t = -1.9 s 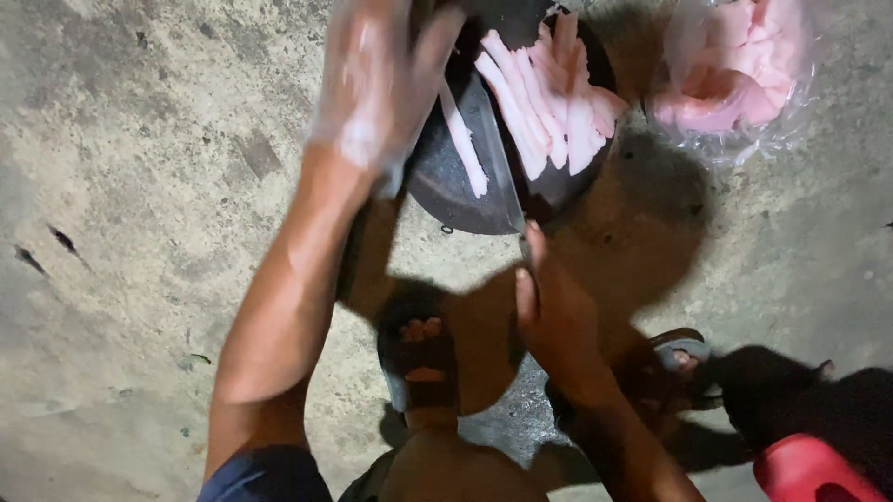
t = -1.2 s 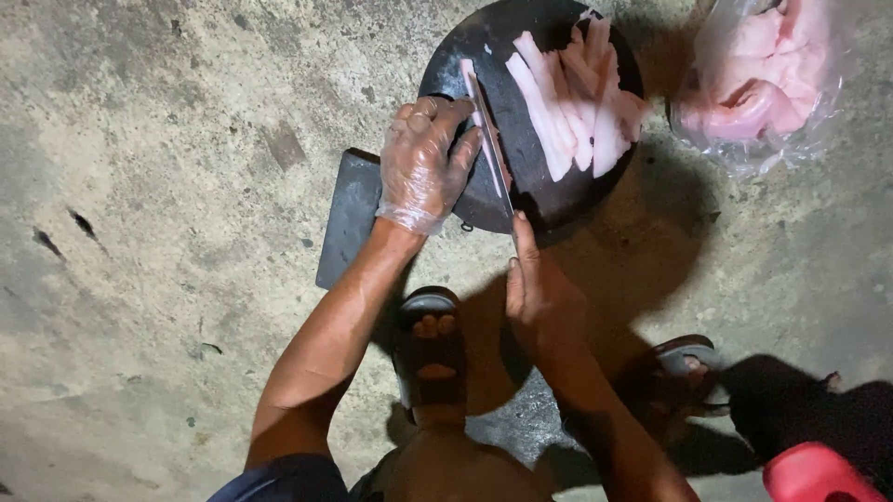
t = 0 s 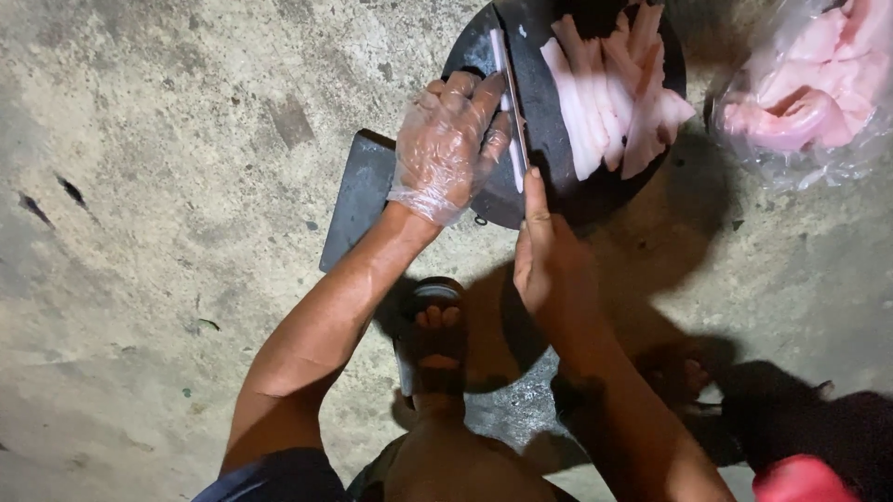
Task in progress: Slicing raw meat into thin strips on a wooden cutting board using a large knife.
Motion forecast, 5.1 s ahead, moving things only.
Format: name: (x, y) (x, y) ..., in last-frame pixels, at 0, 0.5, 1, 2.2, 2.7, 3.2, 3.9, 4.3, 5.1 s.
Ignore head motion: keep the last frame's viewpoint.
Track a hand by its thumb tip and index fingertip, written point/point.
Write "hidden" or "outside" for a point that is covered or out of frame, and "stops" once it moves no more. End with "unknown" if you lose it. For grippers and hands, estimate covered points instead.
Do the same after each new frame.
large kitchen knife: (523, 142) (520, 101) (527, 143) (563, 254) (568, 230) (547, 216) (574, 238) (621, 230) (629, 232)
pale pink meat strip: (569, 112) (569, 112) (569, 112) (569, 112) (569, 112) (569, 112) (569, 112) (569, 112) (581, 132)
left hand: (416, 93)/(435, 100) (497, 101)/(494, 99) (483, 100)/(486, 103) (492, 120)/(490, 71) (470, 102)/(465, 73) (490, 130)/(497, 83) (602, 21)/outside (569, 99)/(549, 20) (515, 48)/(522, 36)
right hand: (523, 229)/(532, 173) (523, 197)/(533, 132) (528, 235)/(538, 180) (570, 337)/(590, 289) (587, 300)/(587, 281) (578, 282)/(580, 229) (588, 315)/(603, 275) (613, 313)/(632, 279) (615, 309)/(635, 273)

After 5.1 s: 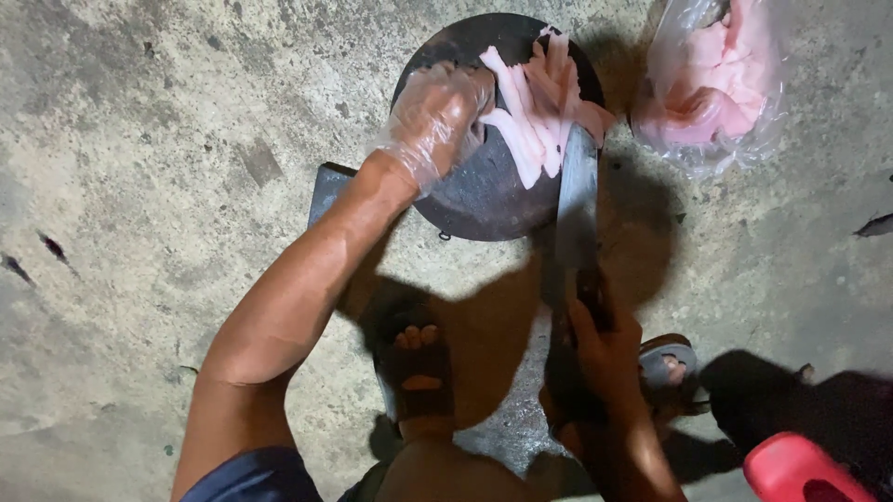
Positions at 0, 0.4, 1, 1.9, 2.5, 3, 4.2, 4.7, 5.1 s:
large kitchen knife: (578, 229) (579, 223) (525, 233) (520, 245) (515, 246) (496, 251) (466, 140) (528, 255) (517, 261)
pale pink meat strip: (518, 142) (500, 209) (466, 148) (463, 141) (463, 141) (462, 138) (448, 119) (463, 117) (463, 117)
thin meat trimming: hidden hidden hidden hidden hidden hidden (457, 96) (513, 210) (517, 206)
left hand: (446, 76)/(455, 68) (502, 220)/(503, 205) (449, 110)/(447, 117) (447, 145)/(444, 144) (463, 191)/(459, 173) (467, 186)/(466, 157) (466, 178)/(465, 168) (507, 221)/(518, 180) (528, 177)/(524, 198)
right hand: (575, 301)/(590, 267) (583, 298)/(605, 258) (534, 307)/(553, 263) (520, 324)/(538, 287) (519, 315)/(528, 278) (498, 327)/(509, 279) (488, 222)/(475, 176) (540, 304)/(555, 272) (545, 305)/(551, 281)

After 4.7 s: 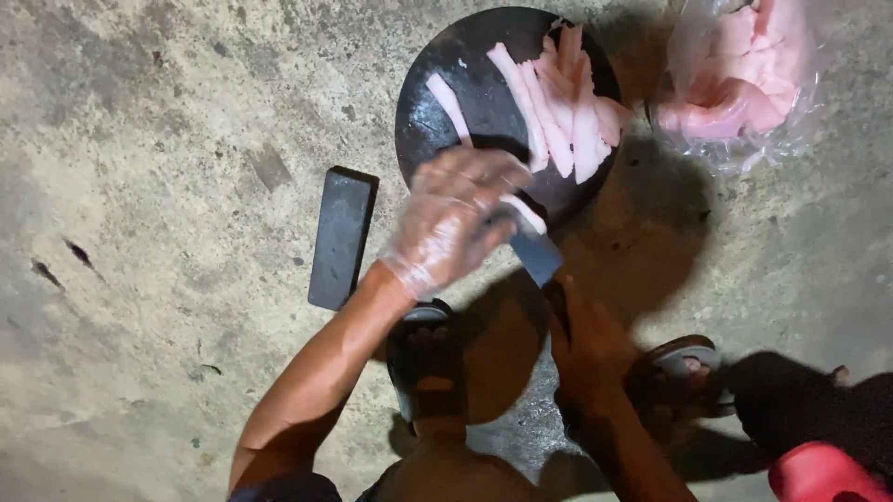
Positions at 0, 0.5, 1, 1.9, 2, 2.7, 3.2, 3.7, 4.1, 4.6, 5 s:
large kitchen knife: (539, 257) (526, 264) (522, 236) (498, 218) (495, 220) (495, 224) (495, 230) (497, 226) (499, 218) (491, 199) (482, 170)
pale pink meat strip: (455, 119) (455, 119) (455, 119) (458, 138) (459, 139) (457, 138) (456, 136) (451, 136) (450, 133) (449, 128) (446, 126)
left hand: (514, 225)/(526, 183) (536, 180)/(532, 202) outside (452, 167)/(447, 137) (456, 169)/(451, 141) (463, 167)/(455, 142) (463, 165)/(457, 140) (461, 162)/(456, 135) (457, 159)/(455, 135) stops
right hand: (552, 306)/(566, 275) (555, 310)/(562, 286) (530, 312)/(541, 276) (510, 290)/(516, 244) (507, 290)/(512, 246) (503, 294)/(508, 249) (506, 296)/(507, 259) (510, 296)/(509, 261) (509, 288)/(509, 250) (501, 269)/(498, 230) (495, 242)/(488, 202)

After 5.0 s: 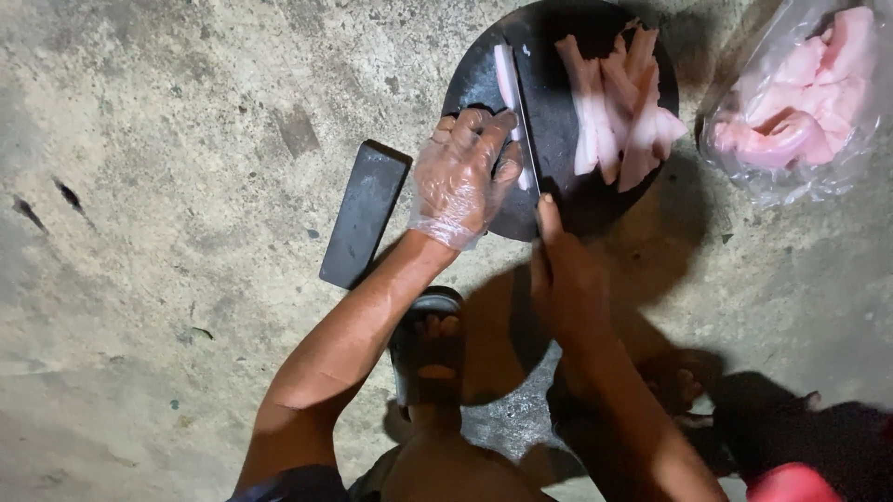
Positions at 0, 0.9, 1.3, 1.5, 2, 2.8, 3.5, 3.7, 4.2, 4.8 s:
large kitchen knife: (534, 167) (534, 140) (533, 176) (535, 214) (564, 314) (564, 236) (561, 217) (554, 225) (562, 234) (604, 244)
pale pink meat strip: (513, 117) (516, 119) (516, 125) (515, 130) (515, 143) (516, 135) (525, 124) (522, 123) (520, 96) hidden
left hand: (513, 144)/(513, 122) (488, 111)/(494, 122) (485, 107)/(490, 122) (484, 108)/(487, 125) (491, 111)/(489, 132) (488, 109)/(478, 60) (512, 41)/(491, 33) (492, 109)/(484, 93) (502, 97)/(523, 94) (534, 63)/(582, 16)
right hand: (535, 243)/(537, 201) (531, 226)/(546, 174) (531, 259)/(547, 212) (536, 290)/(546, 250) (581, 406)/(586, 344) (592, 302)/(579, 315) (584, 289)/(575, 301) (584, 286)/(575, 291) (596, 307)/(592, 281) (606, 321)/(602, 314)

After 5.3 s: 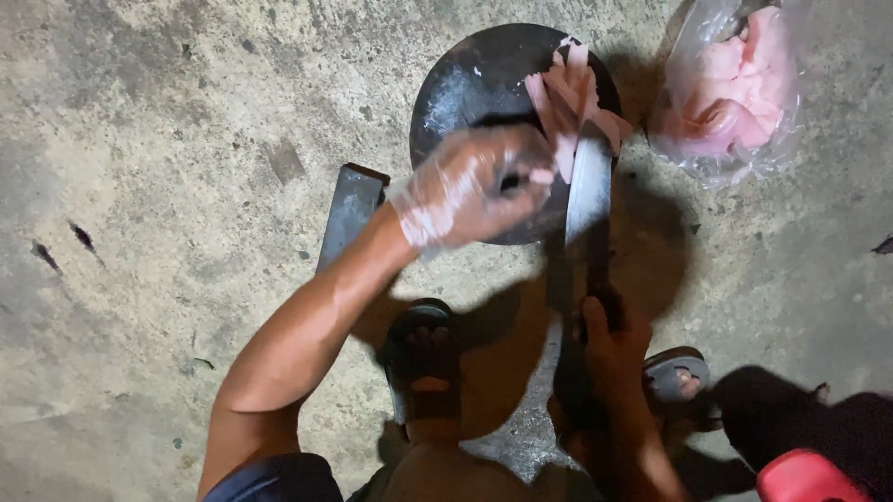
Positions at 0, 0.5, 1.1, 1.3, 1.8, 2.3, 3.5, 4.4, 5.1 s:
large kitchen knife: (589, 226) (562, 232) (533, 249) (531, 252) (516, 271) (516, 268) (547, 239) (528, 234) (532, 235)
pale pink meat strip: (537, 176) (497, 167) (495, 154) (495, 154) (495, 149) (492, 147) (486, 129) (486, 129) (491, 158)
left hand: (544, 184)/(540, 173) (493, 119)/(505, 102) (494, 164)/(486, 154) (499, 202)/(487, 170) (500, 200)/(500, 173) (498, 202)/(501, 178) (514, 194)/(516, 160) (511, 109)/(502, 101) (477, 159)/(489, 142)
right hand: (597, 299)/(590, 313) (570, 299)/(574, 275) (536, 326)/(555, 286) (535, 330)/(549, 291) (516, 359)/(532, 302) (511, 347)/(528, 304) (556, 302)/(571, 270) (534, 312)/(548, 274) (534, 302)/(546, 261)

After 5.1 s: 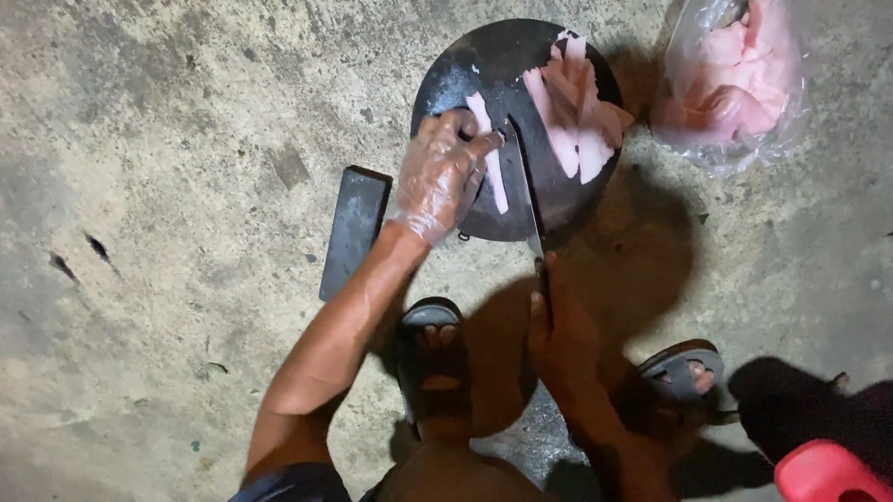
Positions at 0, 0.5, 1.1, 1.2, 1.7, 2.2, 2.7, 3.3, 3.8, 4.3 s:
large kitchen knife: (534, 229) (532, 225) (519, 226) (520, 228) (519, 233) (517, 229) (515, 216) (501, 178) (495, 151) (502, 183)
left hand: (477, 155)/(488, 137) (472, 142)/(465, 118) (478, 162)/(478, 142) (481, 167)/(482, 144) (485, 163)/(485, 142) (485, 159)/(484, 139) (485, 150)/(484, 137) (484, 150)/(482, 138) stops
right hand: (538, 296)/(550, 254) (536, 295)/(551, 254) (525, 293)/(536, 253) (525, 296)/(536, 256) (524, 298)/(532, 260) (522, 293)/(529, 254) (521, 280)/(524, 239) (505, 242)/(505, 200) (502, 217)/(500, 170) (506, 249)/(507, 204)

